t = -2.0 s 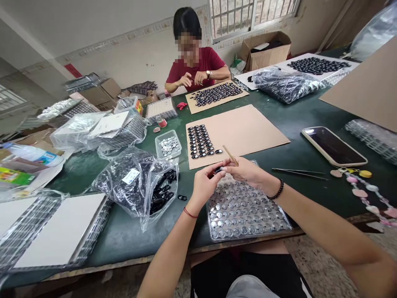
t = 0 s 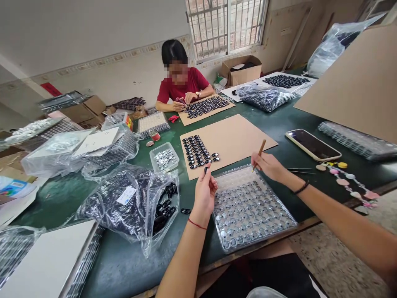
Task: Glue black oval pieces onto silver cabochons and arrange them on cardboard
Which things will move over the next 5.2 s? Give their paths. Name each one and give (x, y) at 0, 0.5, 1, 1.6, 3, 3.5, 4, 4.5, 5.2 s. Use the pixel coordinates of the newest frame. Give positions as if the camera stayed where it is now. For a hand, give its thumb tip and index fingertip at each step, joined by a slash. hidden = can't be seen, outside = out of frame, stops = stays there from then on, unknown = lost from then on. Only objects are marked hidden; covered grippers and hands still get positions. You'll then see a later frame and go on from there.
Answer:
wooden wax-tipped picker stick: (260, 152) (249, 151) (255, 155) (263, 161) (248, 177) (259, 170) (250, 179) (248, 180) (258, 163)
black oval piece: (206, 170) (211, 181) (226, 180) (228, 181) (218, 183) (218, 183) (226, 184) (227, 185) (207, 173)
silver cabochon: hidden (243, 166) (240, 172) (241, 175) (229, 179) (233, 173) (230, 182) (230, 184) (235, 176)
left hand: (210, 170)/(210, 164) (210, 168)/(213, 177) (230, 178)/(229, 174) (228, 175)/(232, 178) (225, 176)/(226, 184) (230, 179)/(230, 182) (235, 185)/(235, 179) (236, 186)/(236, 180) (213, 172)/(210, 167)
right hand: (253, 153)/(253, 165) (242, 153)/(243, 162) (248, 155)/(243, 167) (254, 162)/(246, 172) (236, 180)/(235, 182) (243, 172)/(241, 175) (239, 182)/(236, 185) (238, 182)/(236, 186) (246, 166)/(242, 171)

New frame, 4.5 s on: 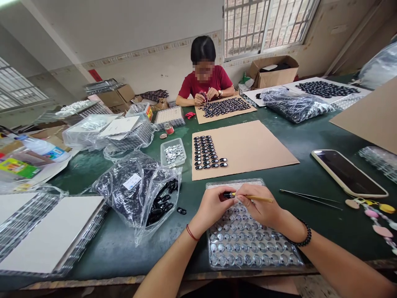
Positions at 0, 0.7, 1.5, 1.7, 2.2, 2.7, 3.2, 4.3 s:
wooden wax-tipped picker stick: (252, 197) (269, 181) (263, 181) (271, 186) (260, 194) (255, 201) (256, 203) (243, 176)
black oval piece: (228, 195) (209, 178) (190, 157) (224, 191) (228, 195) (230, 197) (230, 197) (233, 197)
silver cabochon: (231, 195) (238, 189) (236, 188) (239, 186) (233, 195) stops
left hand: (237, 200)/(240, 193) (216, 178)/(214, 173) (196, 160)/(195, 154) (231, 195)/(230, 186) (235, 201)/(235, 191) (237, 201)/(237, 193) (238, 202)/(238, 192) (240, 203)/(239, 192)
right hand: (240, 197)/(237, 201) (253, 182)/(248, 186) (250, 183)/(246, 189) (255, 184)/(250, 189) (244, 194)/(241, 198) (241, 200)/(239, 203) (240, 202)/(239, 206) (240, 185)/(242, 193)

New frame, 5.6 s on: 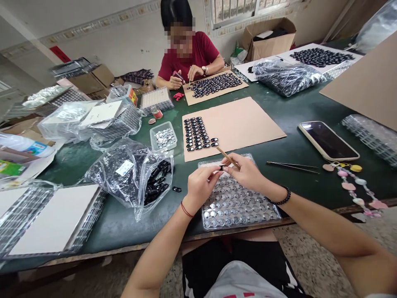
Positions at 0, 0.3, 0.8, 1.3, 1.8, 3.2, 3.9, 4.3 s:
wooden wax-tipped picker stick: (228, 157) (230, 154) (227, 159) (220, 128) (212, 130) (235, 172) (245, 157) (259, 141)
black oval piece: (220, 169) (221, 166) (220, 170) (216, 137) (212, 136) stops
black oval piece: (177, 189) (177, 189) (177, 189) (176, 186) (178, 187) (207, 175) (209, 172) (160, 138)
silver cabochon: hidden hidden hidden hidden hidden (220, 175) (219, 168) (230, 151)
left hand: (220, 174)/(220, 170) (220, 174)/(217, 171) (216, 170)/(216, 173) (179, 188)/(179, 183) (177, 191)/(177, 187) (216, 171)/(217, 177) (218, 170)/(218, 168) (171, 133)/(164, 129)
right hand: (225, 168)/(223, 165) (225, 167)/(224, 163) (223, 170)/(219, 167) (221, 137)/(218, 136) (212, 133)/(214, 135) (224, 175)/(220, 176) (230, 160)/(228, 166) (247, 142)/(241, 148)

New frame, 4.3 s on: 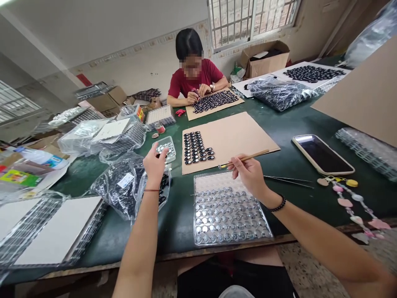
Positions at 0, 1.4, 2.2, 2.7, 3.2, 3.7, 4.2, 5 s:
wooden wax-tipped picker stick: (246, 158) (233, 184) (232, 182) (220, 173) (220, 176) (225, 168) (219, 152) (212, 135)
black oval piece: (159, 154) (211, 184) (212, 187) (213, 187) (215, 190) (217, 181) (212, 164) (208, 147)
silver cabochon: (220, 167) (214, 185) (215, 186) hidden hidden hidden hidden hidden
left hand: (169, 150)/(164, 146) (220, 188)/(221, 181) (219, 189)/(222, 183) (220, 189)/(222, 178) (222, 196)/(225, 181) (165, 196)/(162, 189) (167, 188)/(167, 189) (156, 184)/(157, 184)
right hand: (234, 159)/(231, 164) (220, 186)/(217, 189) (218, 184)/(220, 189) (218, 185)/(219, 180) (218, 188)/(217, 182) (219, 180)/(221, 177) unknown

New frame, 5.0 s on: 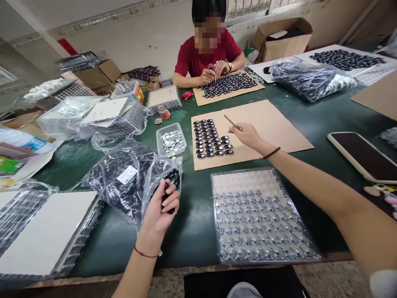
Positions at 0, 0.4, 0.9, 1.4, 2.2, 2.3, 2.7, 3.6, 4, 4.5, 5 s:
wooden wax-tipped picker stick: (233, 123) (260, 175) (268, 183) (261, 207) (273, 196) (276, 192) (278, 191) (290, 184) (279, 195) (278, 197) (254, 169)
black oval piece: (166, 186) (216, 175) (225, 197) (229, 201) (216, 192) (216, 191) (222, 195) (188, 165) (234, 191) (234, 193) (235, 195)
silver cabochon: hidden hidden (254, 193) (240, 203) (238, 190) (240, 187) (237, 193) (247, 188) (242, 193) (242, 194) hidden
left hand: (165, 181)/(167, 182) (218, 170)/(215, 178) (238, 195)/(237, 188) (237, 200)/(236, 202) (229, 188)/(229, 193) (229, 186)/(229, 191) (237, 193)/(237, 184) (201, 158)/(198, 158) (247, 198)/(241, 186) (246, 197)/(244, 187) (248, 198)/(247, 191)
right hand: (230, 128)/(229, 135) (256, 184)/(262, 192) (255, 188)/(257, 195) (247, 210)/(245, 210) (254, 198)/(249, 198) (255, 193)/(250, 194) (257, 192)/(249, 193) (270, 186)/(263, 189) (262, 197)/(252, 198) (258, 200)/(250, 201) (251, 179)/(251, 186)

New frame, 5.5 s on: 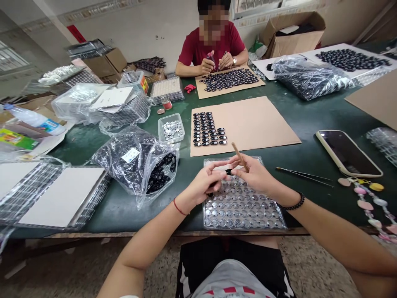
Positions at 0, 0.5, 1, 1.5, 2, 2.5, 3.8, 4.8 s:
wooden wax-tipped picker stick: (240, 156) (226, 113) (218, 117) (247, 148) (245, 161) (243, 173) (261, 160) (248, 178)
black oval piece: (229, 171) (221, 123) stops
black oval piece: (210, 194) (203, 177) (198, 170) (184, 162) (199, 174) (212, 175) hidden (217, 171)
silver cabochon: hidden hidden hidden hidden (235, 172) (227, 174) (226, 164) (222, 172)
left hand: (224, 173)/(226, 164) (212, 167)/(216, 159) (204, 161)/(206, 154) (189, 153)/(189, 145) (209, 158)/(207, 163) (223, 173)/(223, 178) (200, 151)/(202, 148) (223, 176)/(224, 169)
right hand: (231, 171)/(228, 164) (225, 122)/(223, 121) (218, 121)/(219, 124) (241, 150)/(236, 161) (235, 166)/(235, 172) (232, 177)/(229, 178) (252, 159)/(244, 163) (237, 178)/(231, 178)

